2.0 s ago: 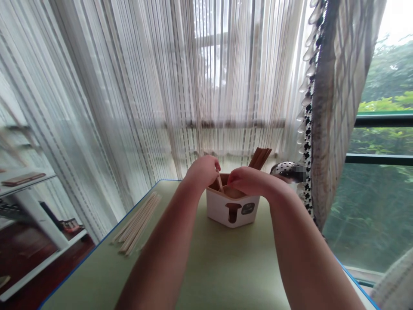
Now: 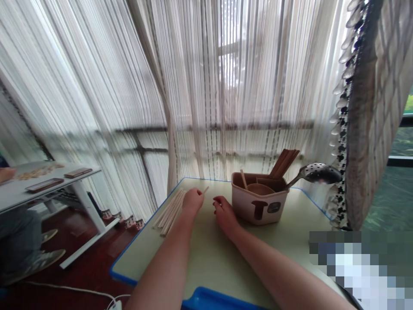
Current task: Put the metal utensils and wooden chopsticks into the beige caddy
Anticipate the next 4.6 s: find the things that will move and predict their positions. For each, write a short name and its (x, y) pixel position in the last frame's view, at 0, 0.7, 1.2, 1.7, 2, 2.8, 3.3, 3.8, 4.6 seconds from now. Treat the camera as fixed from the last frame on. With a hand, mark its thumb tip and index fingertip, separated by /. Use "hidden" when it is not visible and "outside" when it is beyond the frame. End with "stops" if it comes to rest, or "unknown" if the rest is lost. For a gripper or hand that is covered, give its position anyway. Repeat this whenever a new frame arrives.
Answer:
wrapped light wooden chopsticks: (201, 194) (200, 185) (201, 188) (204, 185) (206, 184) (236, 182) (261, 173) (257, 166) (244, 160)
left hand: (202, 195)/(202, 196) (200, 175)/(197, 174) (200, 176)/(196, 177) (199, 178)/(197, 174) (203, 178)/(201, 174) (250, 186)/(247, 177) (279, 180)/(278, 172) (272, 171)/(268, 165) (251, 156)/(246, 153)
right hand: (216, 202)/(212, 200) (211, 205)/(208, 200) (210, 199)/(206, 208) (214, 205)/(212, 212) (217, 202)/(217, 212) (249, 208)/(244, 206) (266, 200)/(259, 193) (271, 201)/(263, 193) (269, 199)/(265, 190)

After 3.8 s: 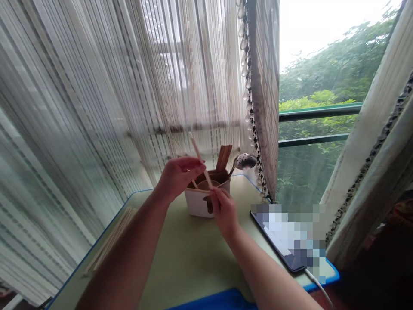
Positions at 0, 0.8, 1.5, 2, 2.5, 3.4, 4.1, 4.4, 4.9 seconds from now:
wrapped light wooden chopsticks: (202, 164) (189, 161) (195, 176) (195, 180) stops
wrapped light wooden chopsticks: hidden hidden hidden hidden hidden hidden (136, 242) (136, 241) (153, 208)
left hand: (207, 169)/(205, 163) (191, 157)/(188, 155) (188, 164)/(188, 164) (192, 160)/(195, 166) (170, 153)/(178, 157) (154, 220)/(148, 221) (149, 221)/(150, 222) (147, 222)/(150, 222) (159, 204)/(159, 203)
right hand: (215, 194)/(209, 188) (214, 193)/(211, 186) (214, 194)/(209, 188) (213, 193)/(209, 188) (210, 201)/(208, 191) (196, 219)/(194, 217) (197, 217)/(195, 218) stops

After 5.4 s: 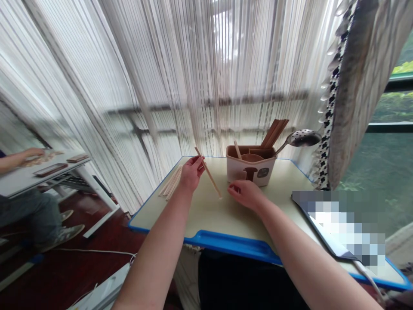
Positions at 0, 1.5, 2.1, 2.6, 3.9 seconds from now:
wrapped light wooden chopsticks: (208, 172) (221, 158) (256, 133) (252, 137) (238, 141)
left hand: (202, 158)/(200, 157) (222, 154)/(220, 150) (262, 112)/(257, 112) (257, 128)/(256, 127) (238, 136)/(238, 136)
right hand: (230, 189)/(230, 191) (235, 184)/(228, 183) (258, 160)/(254, 169) (253, 164)/(255, 173) (249, 166)/(245, 165)

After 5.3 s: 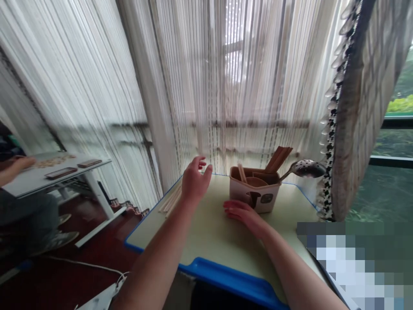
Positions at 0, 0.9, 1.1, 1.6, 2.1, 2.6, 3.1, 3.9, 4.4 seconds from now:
wrapped light wooden chopsticks: hidden (191, 200) (193, 184) (196, 182) (200, 191) (208, 196) (218, 201) (209, 154) (233, 151)
left hand: (209, 167)/(205, 160) (197, 194)/(201, 194) (194, 184)/(197, 180) (196, 182)/(197, 179) (196, 179)/(196, 178) (202, 184)/(196, 176) (209, 190)/(210, 184) (217, 165)/(216, 164) (236, 161)/(234, 159)
right hand: (230, 210)/(225, 204) (228, 211)/(225, 208) (228, 211)/(225, 208) (228, 211)/(224, 208) (228, 211)/(225, 208) (224, 214)/(222, 199) (226, 211)/(225, 209) (246, 194)/(242, 193) (247, 195)/(243, 193)

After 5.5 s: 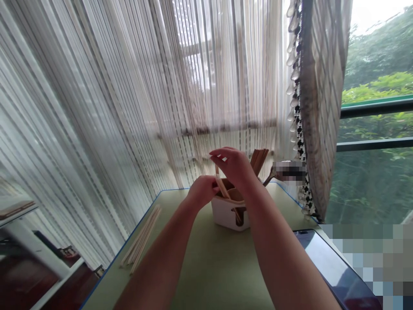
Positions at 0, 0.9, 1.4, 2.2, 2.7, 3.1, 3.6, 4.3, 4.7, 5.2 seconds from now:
wrapped light wooden chopsticks: (217, 172) (212, 184) (212, 183) (211, 180) (209, 180) (206, 180) (209, 181) (210, 187) (210, 181) (210, 181)
left hand: (218, 188)/(220, 189) (213, 190)/(216, 188) (215, 190)/(217, 187) (212, 179)/(211, 180) (211, 177)/(209, 179) (208, 178)/(206, 179) (211, 179)/(209, 179) (216, 193)/(214, 193) (212, 182)/(210, 183) (212, 183)/(208, 180)
right hand: (212, 157)/(208, 154) (205, 171)/(202, 170) (209, 173)/(205, 173) (212, 159)/(209, 161) (211, 160)/(209, 162) (207, 161)/(205, 163) (211, 161)/(209, 162) stops

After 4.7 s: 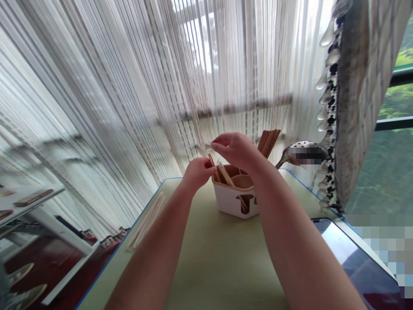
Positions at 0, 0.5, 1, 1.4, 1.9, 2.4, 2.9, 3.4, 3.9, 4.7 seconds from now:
wrapped light wooden chopsticks: hidden hidden hidden hidden hidden (170, 208) (170, 219) (180, 192) (195, 178) (225, 147)
left hand: (216, 168)/(214, 170) (216, 169)/(212, 166) (174, 172)/(171, 172) (163, 204)/(163, 201) (165, 207)/(164, 200) (172, 205)/(175, 207) (175, 193)/(179, 192) (185, 198)/(189, 195) (203, 200)/(206, 195) (223, 157)/(226, 153)
right hand: (213, 144)/(211, 147) (213, 144)/(211, 147) (194, 150)/(191, 147) (163, 188)/(156, 183) (182, 201)/(180, 199) (181, 201)/(181, 198) (179, 180)/(183, 177) (176, 162)/(183, 154) (187, 149)/(185, 146) (228, 123)/(223, 120)

